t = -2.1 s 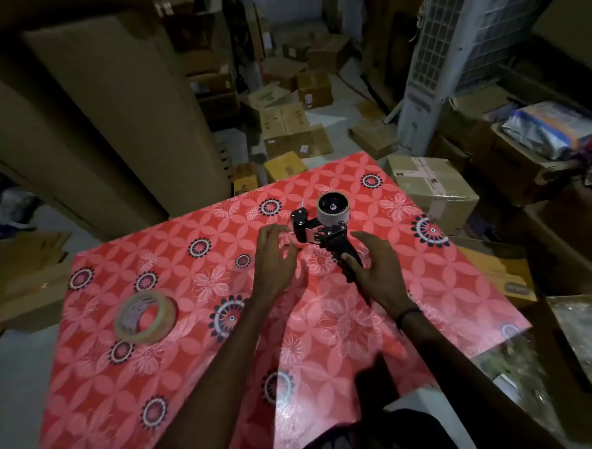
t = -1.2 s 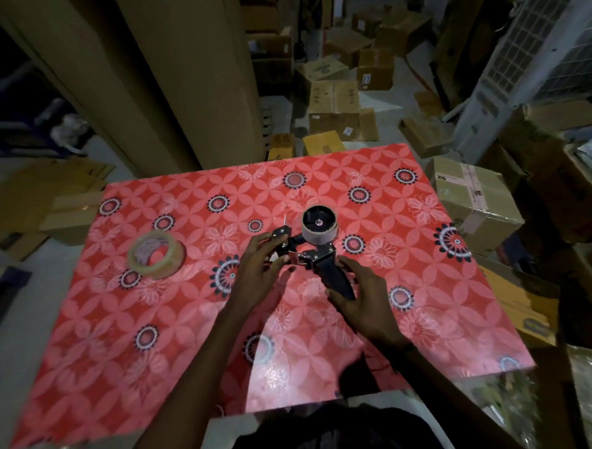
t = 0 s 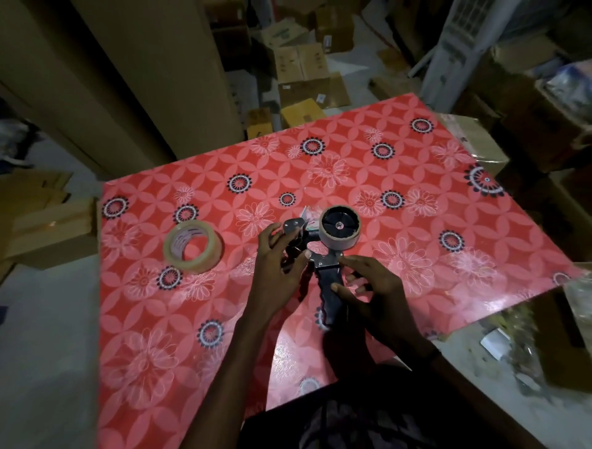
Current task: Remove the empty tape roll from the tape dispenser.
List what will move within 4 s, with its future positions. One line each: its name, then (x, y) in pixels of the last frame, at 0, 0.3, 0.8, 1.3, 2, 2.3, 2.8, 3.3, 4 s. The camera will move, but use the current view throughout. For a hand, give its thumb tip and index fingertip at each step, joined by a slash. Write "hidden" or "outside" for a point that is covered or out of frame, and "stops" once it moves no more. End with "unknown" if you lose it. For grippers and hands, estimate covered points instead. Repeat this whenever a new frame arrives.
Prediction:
black handheld tape dispenser: (326, 258) (329, 256) (350, 257) (348, 258) (344, 266) (344, 264) (344, 263) (338, 265) (338, 267)
empty tape roll core: (339, 228) (339, 227) (343, 225) (340, 225) (328, 234) stops
left hand: (305, 252)/(299, 226) (317, 256)/(299, 229) (345, 255)/(308, 244) (330, 211)/(323, 204) (323, 219)/(311, 222) (321, 219)/(310, 222) (321, 221)/(315, 220) (315, 227)/(313, 221) (315, 234)/(306, 240)
right hand: (336, 285)/(343, 257) (347, 252)/(353, 231) (359, 215)/(359, 194) (350, 221)/(351, 200) (338, 223)/(340, 215) (338, 223)/(337, 217) (336, 220)/(335, 214) (335, 225)/(336, 210) (334, 231)/(333, 217)

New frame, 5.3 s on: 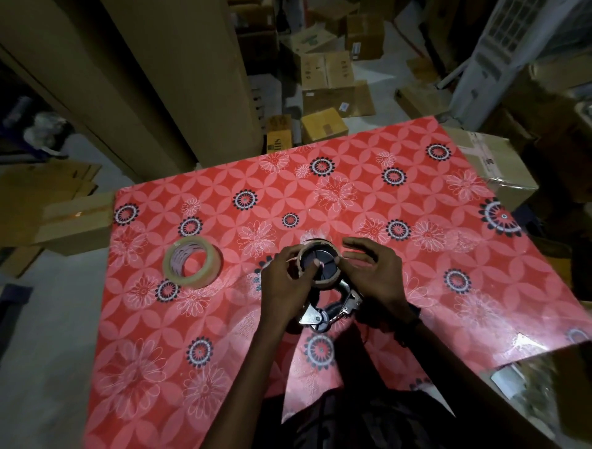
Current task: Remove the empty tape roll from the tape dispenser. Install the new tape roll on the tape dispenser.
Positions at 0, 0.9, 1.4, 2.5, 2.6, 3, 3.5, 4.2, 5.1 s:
black handheld tape dispenser: (339, 298) (346, 298) (346, 294) (327, 306) stops
empty tape roll core: (319, 263) (320, 263) (293, 248) (288, 234) (286, 233) (275, 224) (170, 200) (183, 219) (183, 219)
left hand: (316, 263)/(309, 249) (351, 267)/(313, 251) (316, 255)/(278, 245) (241, 237)/(255, 231) (234, 238)/(248, 230) (222, 236)/(236, 228) (135, 203)/(149, 205) (150, 264)/(149, 257) (203, 270)/(201, 262)
right hand: (338, 259)/(345, 240) (357, 294)/(362, 285) (356, 294)/(360, 285) (296, 254)/(306, 210) (293, 250)/(301, 209) (274, 236)/(284, 202) (182, 215)/(185, 194) (210, 223)/(216, 209) (238, 255)/(230, 234)

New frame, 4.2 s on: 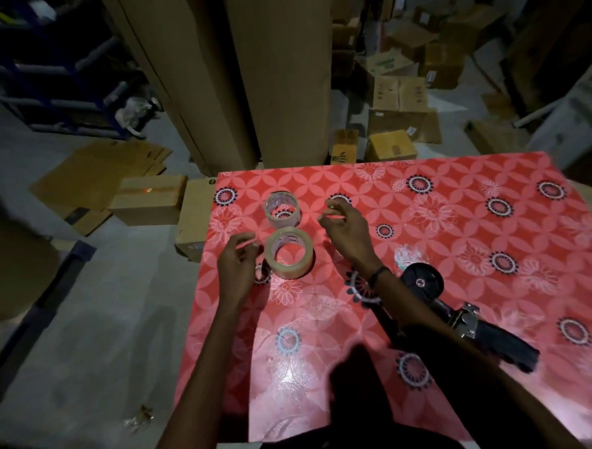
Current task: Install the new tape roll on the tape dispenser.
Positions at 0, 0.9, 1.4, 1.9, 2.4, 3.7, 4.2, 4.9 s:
full roll of clear tape: (289, 253) (288, 249) (347, 258) (402, 244) (446, 230) (454, 233) (454, 233) (446, 242)
left hand: (257, 246)/(257, 239) (306, 262)/(305, 253) (338, 262)/(335, 260) (399, 260)/(399, 253) (442, 252)/(439, 238) (451, 250)/(450, 234) (458, 249)/(453, 236) (436, 249)/(443, 239)
right hand: (322, 218)/(326, 205) (349, 254)/(344, 232) (359, 267)/(364, 233) (422, 269)/(428, 220) (462, 263)/(477, 199) (457, 267)/(479, 203) (459, 265)/(480, 205) (453, 274)/(465, 215)

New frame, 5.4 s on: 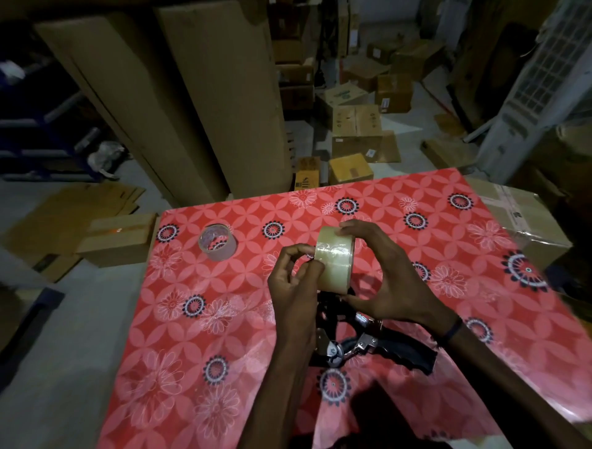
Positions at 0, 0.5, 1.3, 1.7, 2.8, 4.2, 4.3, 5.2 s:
full roll of clear tape: (334, 260) (336, 261) (341, 261) (347, 272) (350, 276) (352, 272) (353, 272) (342, 271)
left hand: (319, 264)/(316, 257) (319, 264)/(318, 262) (329, 274)/(322, 259) (326, 271)/(327, 268) (306, 269)/(308, 273) (319, 270)/(324, 259) (321, 269)/(326, 259) (312, 277)/(312, 271)
right hand: (343, 288)/(343, 231) (345, 294)/(338, 238) (348, 296)/(345, 240) (348, 303)/(349, 241) (336, 303)/(360, 239) (339, 298)/(356, 243) (338, 298)/(357, 245) (345, 288)/(367, 246)

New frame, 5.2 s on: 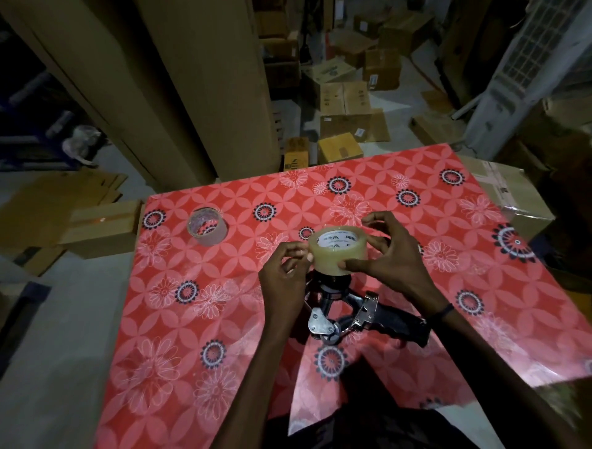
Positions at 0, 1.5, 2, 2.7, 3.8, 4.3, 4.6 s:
full roll of clear tape: (338, 250) (338, 268) (335, 271) stops
left hand: (307, 257)/(307, 251) (298, 269)/(301, 260) (293, 272)/(304, 257) (312, 281)/(311, 249) (316, 285)/(313, 254) (323, 292)/(317, 250) (324, 289)/(317, 251)
right hand: (341, 267)/(362, 223) (333, 292)/(355, 242) (329, 299)/(350, 244) (329, 292)/(344, 245) (329, 298)/(345, 245) (330, 294)/(337, 248) (337, 292)/(339, 251)

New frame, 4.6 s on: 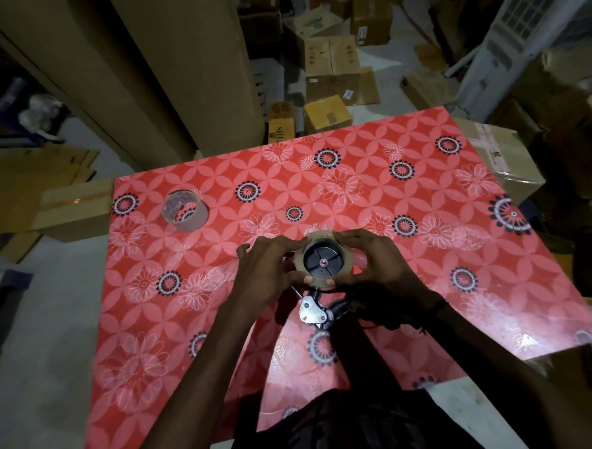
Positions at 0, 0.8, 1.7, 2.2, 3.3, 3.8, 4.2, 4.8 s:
black handheld tape dispenser: (337, 304) (337, 304) (337, 304) (337, 304) (345, 296) (346, 291) (343, 293) (342, 289)
full roll of clear tape: (323, 260) (323, 261) (324, 262) (324, 262) (325, 264) (346, 254) stops
left hand: (314, 277)/(306, 235) (308, 274)/(312, 235) (306, 276)/(311, 236) (306, 275)/(311, 239) (305, 292)/(296, 272) (307, 268)/(306, 259) (327, 300)/(317, 277) (323, 280)/(301, 247)
right hand: (328, 283)/(329, 235) (328, 275)/(331, 229) (325, 281)/(332, 234) (325, 285)/(334, 242) (345, 291)/(357, 257) (345, 288)/(355, 261) (353, 267)/(367, 237) (346, 273)/(347, 226)

